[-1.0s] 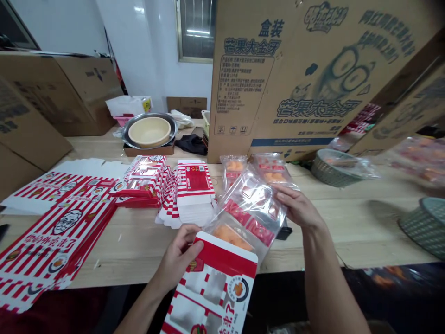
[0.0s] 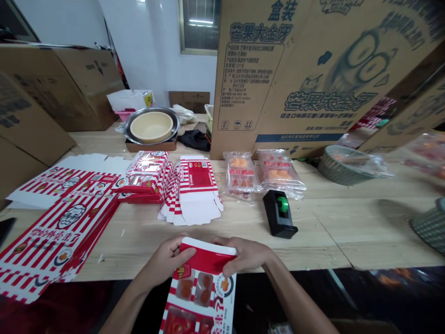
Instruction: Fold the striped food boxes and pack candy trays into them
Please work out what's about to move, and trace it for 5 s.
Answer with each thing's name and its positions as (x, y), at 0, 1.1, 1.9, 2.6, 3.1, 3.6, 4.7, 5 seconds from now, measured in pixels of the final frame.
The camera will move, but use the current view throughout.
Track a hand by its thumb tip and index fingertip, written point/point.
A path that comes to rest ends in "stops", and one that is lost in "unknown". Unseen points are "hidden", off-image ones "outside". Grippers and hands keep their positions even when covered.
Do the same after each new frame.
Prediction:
red striped food box: (201, 290) (193, 287) (189, 310) (196, 319) (180, 290) (183, 281) (188, 222) (133, 152)
left hand: (193, 249)/(193, 250) (169, 245)/(166, 240) (169, 260)/(171, 266) (179, 288)/(178, 287) (166, 238)/(166, 242) (181, 234)/(181, 242) (148, 202)/(156, 186) (117, 174)/(124, 168)
right hand: (225, 282)/(210, 267) (216, 248)/(214, 226) (202, 258)/(207, 254) (213, 295)/(204, 278) (290, 221)/(287, 218) (290, 234)/(287, 237) (213, 232)/(207, 228) (220, 200)/(219, 197)

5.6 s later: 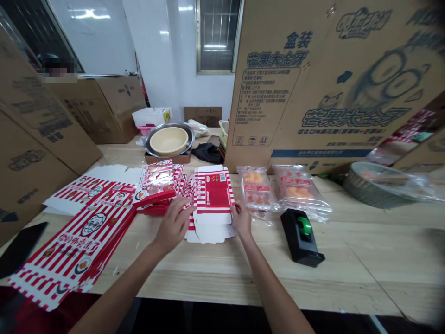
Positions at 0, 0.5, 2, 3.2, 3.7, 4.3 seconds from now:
red striped food box: (213, 198) (208, 279) (216, 311) (213, 333) (219, 325) (215, 323)
left hand: (186, 213)/(196, 205) (221, 215)/(210, 223) (201, 262)/(196, 246) (195, 272)/(195, 248) (193, 281)/(202, 269) (189, 273)/(193, 272)
right hand: (231, 203)/(231, 203) (234, 285)/(226, 269) (251, 266)/(240, 268) (224, 267)/(223, 265) (222, 277)/(211, 280) (241, 313)/(228, 286)

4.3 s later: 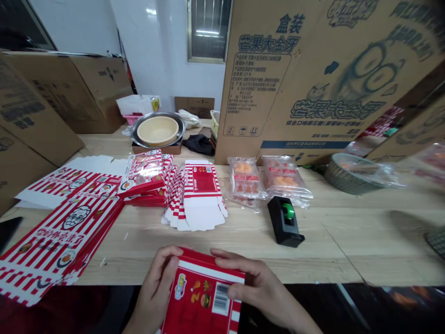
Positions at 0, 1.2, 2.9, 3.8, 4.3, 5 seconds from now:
red striped food box: (203, 299) (181, 316) (193, 266) (206, 291) (206, 283) (210, 307)
clear wrapped candy tray: (245, 178) (245, 178) (242, 178) (270, 243) (254, 198) (234, 224)
left hand: (178, 256)/(182, 256) (202, 246)/(206, 254) (171, 227)/(169, 220) (216, 241)/(219, 248) (187, 231)/(188, 226) (195, 257)/(194, 261)
right hand: (228, 288)/(216, 265) (258, 259)/(249, 235) (249, 186)/(252, 188) (289, 230)/(288, 192) (260, 201)/(259, 198) (245, 226)/(237, 216)

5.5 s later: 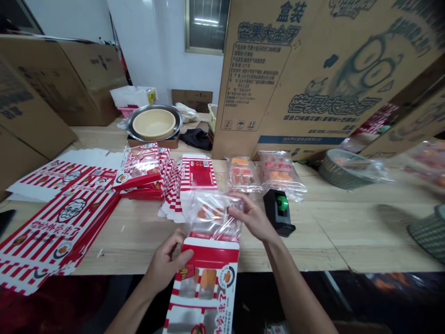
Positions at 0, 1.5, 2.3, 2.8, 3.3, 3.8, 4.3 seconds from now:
red striped food box: (203, 289) (196, 276) (194, 285) (198, 290) (209, 295) (213, 303) (180, 288)
left hand: (189, 248)/(181, 253) (173, 234)/(170, 224) (176, 251)/(176, 254) (175, 261)/(179, 264) (190, 260)/(193, 262) (196, 262)/(196, 261) (163, 243)/(159, 242)
right hand: (230, 209)/(226, 198) (224, 235)/(222, 222) (203, 251)/(206, 245) (218, 264)/(209, 261) (232, 259)/(232, 261) (234, 274)/(229, 266) (298, 223)/(294, 223)

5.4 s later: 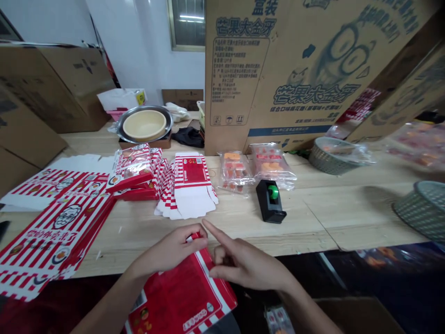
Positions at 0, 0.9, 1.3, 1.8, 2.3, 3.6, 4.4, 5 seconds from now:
red striped food box: (179, 292) (96, 106) (125, 163) stops
red striped food box: (192, 177) (192, 177) (192, 177) (193, 181) (198, 208) (197, 261) (201, 250) (195, 266)
left hand: (208, 237)/(209, 247) (96, 133)/(62, 94) (129, 184)/(129, 171) (193, 207)/(191, 196) (195, 203)/(196, 193) (190, 235)/(189, 244) (189, 236)/(178, 208) (179, 233)/(178, 221)
right hand: (213, 273)/(204, 220) (226, 206)/(222, 204) (230, 183)/(230, 174) (230, 204)/(228, 197) (214, 216)/(214, 215) (207, 251)/(191, 247) (211, 239)/(209, 230) (225, 225)/(217, 227)

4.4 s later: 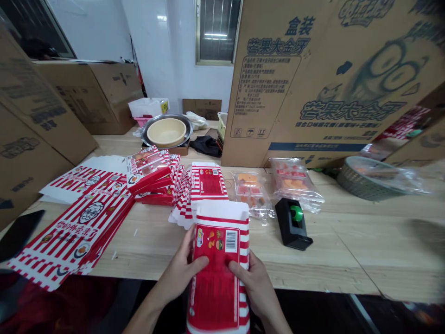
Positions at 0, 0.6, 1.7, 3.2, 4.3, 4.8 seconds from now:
red striped food box: (218, 269) (213, 288) (216, 308) (199, 293) (194, 311) (207, 322)
left hand: (207, 252)/(195, 218) (198, 248)/(195, 233) (200, 267)/(205, 264) (169, 241)/(171, 237) (221, 246)/(226, 253) (222, 259)/(227, 262)
right hand: (230, 259)/(226, 247) (246, 246)/(235, 245) (229, 253)/(237, 254) (283, 239)/(276, 229) (236, 286)/(229, 232) (241, 282)/(244, 295)

